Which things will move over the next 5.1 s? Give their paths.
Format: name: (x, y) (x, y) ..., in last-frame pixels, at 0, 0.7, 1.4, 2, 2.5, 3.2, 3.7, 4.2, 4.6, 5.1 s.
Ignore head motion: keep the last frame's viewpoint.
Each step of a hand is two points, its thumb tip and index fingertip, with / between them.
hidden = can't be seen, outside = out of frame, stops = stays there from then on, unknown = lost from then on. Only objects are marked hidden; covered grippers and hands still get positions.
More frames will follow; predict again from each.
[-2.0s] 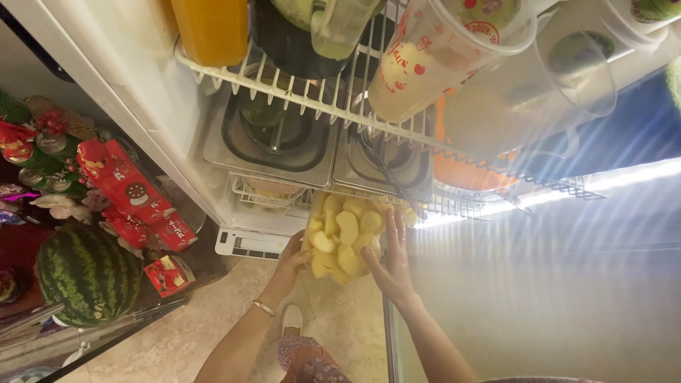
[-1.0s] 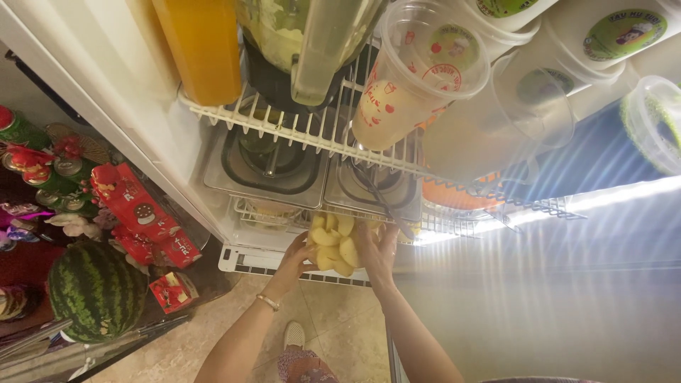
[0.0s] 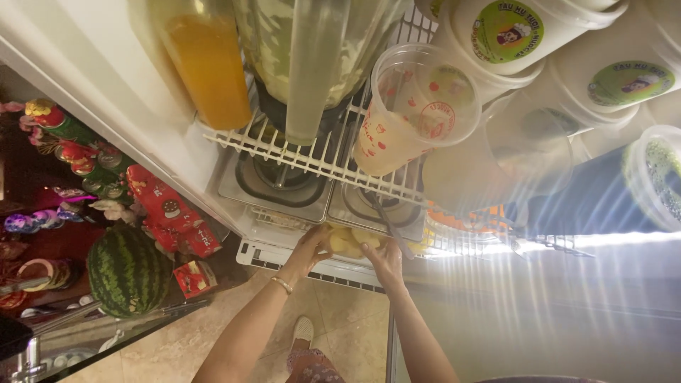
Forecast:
glass fridge door: (543, 314) (543, 314) (543, 314) outside outside hidden hidden hidden hidden hidden
left hand: (323, 231)/(328, 225) (332, 223)/(334, 219) (314, 271)/(314, 270) outside outside outside outside outside outside outside
right hand: (361, 246)/(372, 240) (358, 232)/(369, 223) (374, 381)/(423, 377) outside outside outside outside outside outside outside

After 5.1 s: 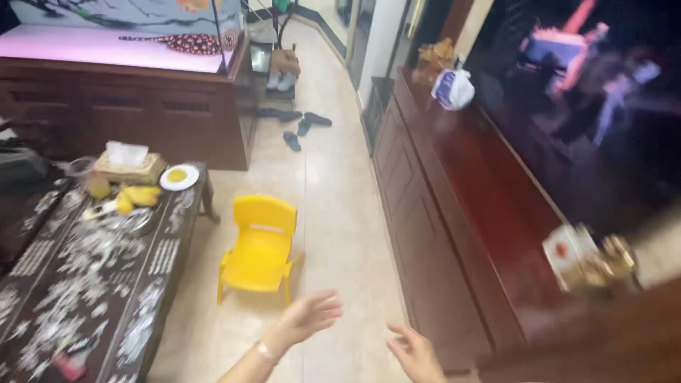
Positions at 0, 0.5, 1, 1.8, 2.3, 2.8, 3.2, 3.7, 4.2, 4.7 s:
clear plastic bag: hidden hidden hidden hidden hidden hidden hidden (355, 0) outside outside
left hand: (324, 293)/(336, 293) (332, 117)/(337, 121) (309, 72)/(312, 76) (321, 4)/(323, 9) outside outside outside outside outside outside
right hand: (391, 333)/(391, 315) (386, 122)/(387, 117) (355, 36)/(353, 34) outside outside outside outside outside/(354, 0) outside outside

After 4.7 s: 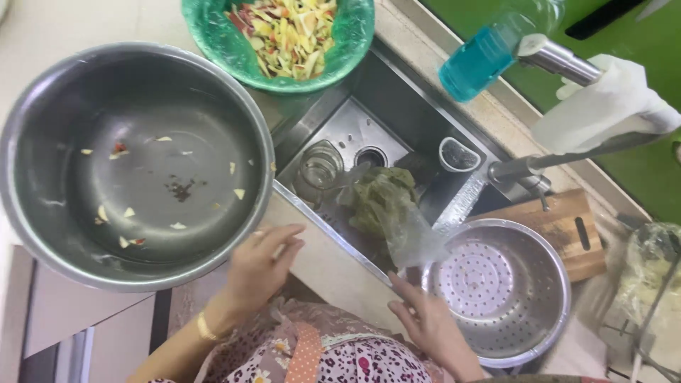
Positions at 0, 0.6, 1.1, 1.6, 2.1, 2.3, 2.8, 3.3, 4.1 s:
large steel basin: (138, 167) (156, 182) (292, 224) (404, 198) (405, 165) (404, 161) (413, 148) (411, 133) (418, 149)
left hand: (299, 247)/(300, 227) (56, 227)/(39, 174) (177, 229)/(186, 174) (309, 172)/(326, 144) (315, 145)/(331, 124) (315, 142)/(326, 124) (320, 135)/(324, 137) (322, 117)/(334, 131) (343, 116)/(342, 116)
right hand: (395, 305)/(396, 271) (263, 201)/(275, 166) (414, 254)/(427, 219) (510, 234)/(503, 204) (512, 186)/(503, 166) (515, 176)/(499, 163) (554, 144)/(524, 138) (529, 117)/(510, 118) (559, 161)/(516, 153)

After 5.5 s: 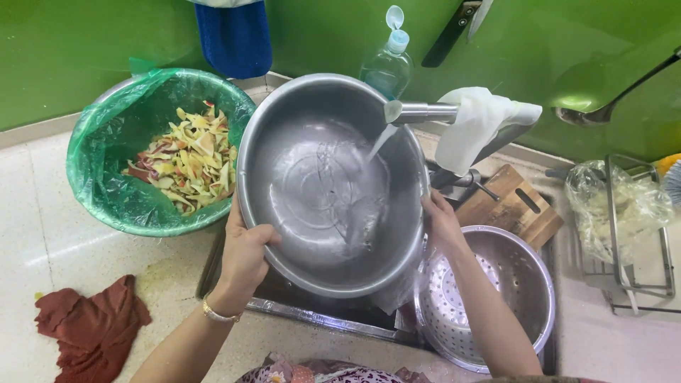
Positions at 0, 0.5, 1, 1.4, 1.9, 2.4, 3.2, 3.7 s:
large steel basin: (333, 185) (385, 201) (350, 192) (341, 197) (350, 195) (350, 188) (358, 156) (348, 251)
left hand: (274, 232)/(254, 177) (312, 249)/(304, 221) (284, 238)/(261, 186) (295, 246)/(259, 186) (346, 257)/(308, 196) (419, 243)/(378, 171) (441, 165)/(423, 108) (325, 355)/(297, 281)
right hand: (428, 193)/(415, 196) (487, 179)/(480, 169) (479, 174)/(503, 167) (462, 188)/(482, 182) (396, 257)/(399, 244) (396, 248)/(390, 237) (384, 219)/(372, 221) (411, 297)/(405, 283)

